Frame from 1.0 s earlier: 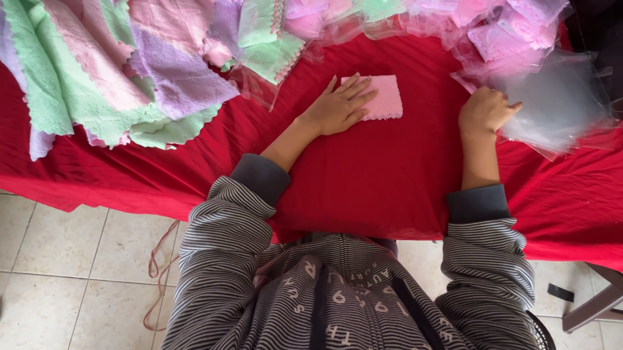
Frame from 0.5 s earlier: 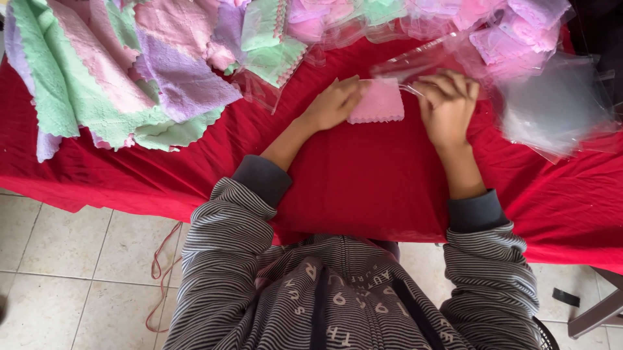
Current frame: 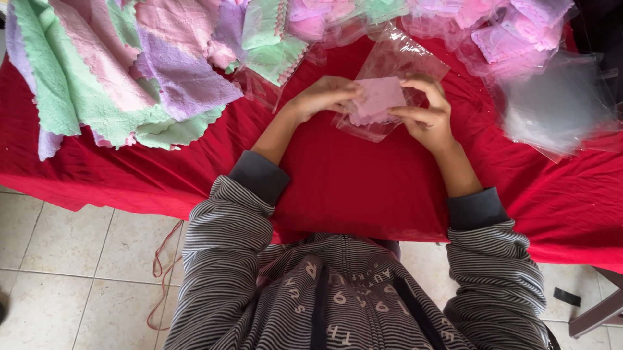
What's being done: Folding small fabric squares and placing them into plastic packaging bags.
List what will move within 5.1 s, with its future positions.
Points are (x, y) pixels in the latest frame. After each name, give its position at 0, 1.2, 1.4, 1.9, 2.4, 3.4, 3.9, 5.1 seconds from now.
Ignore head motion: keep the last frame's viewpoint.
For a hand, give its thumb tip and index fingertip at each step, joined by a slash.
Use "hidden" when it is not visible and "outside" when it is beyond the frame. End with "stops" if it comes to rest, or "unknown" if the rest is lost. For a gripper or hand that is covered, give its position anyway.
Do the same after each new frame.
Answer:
folded pink fabric square: (376, 100) (383, 110) (389, 104) (385, 103) (383, 102) (380, 108) (385, 100) (377, 76)
clear plastic bag: (391, 80) (365, 56) (367, 54) (371, 56) (373, 57) (377, 75) (382, 82) (370, 74)
left hand: (361, 91)/(368, 96) (347, 66)/(349, 58) (349, 68)/(354, 57) (361, 78)/(366, 71) (360, 77)/(367, 65) (375, 96)/(380, 77) (374, 102)/(379, 85) (371, 87)/(374, 82)
right hand: (395, 103)/(390, 110) (394, 99)/(405, 84) (401, 95)/(414, 84) (398, 97)/(404, 86) (401, 91)/(398, 84) (401, 90)/(394, 82) (412, 83)/(412, 85) (399, 91)/(396, 81)

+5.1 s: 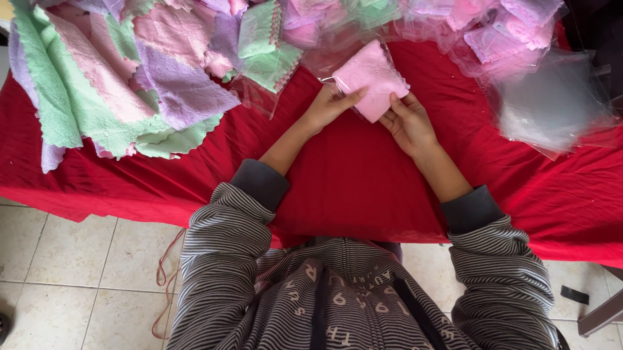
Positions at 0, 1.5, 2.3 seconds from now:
folded pink fabric square: (371, 80) (357, 65) (375, 77)
clear plastic bag: (364, 78) (356, 75) (374, 90)
left hand: (365, 91)/(368, 86) (373, 103)/(369, 105) (367, 115)/(373, 101)
right hand: (393, 93)/(390, 84) (383, 100)/(379, 97) (378, 108)/(383, 98)

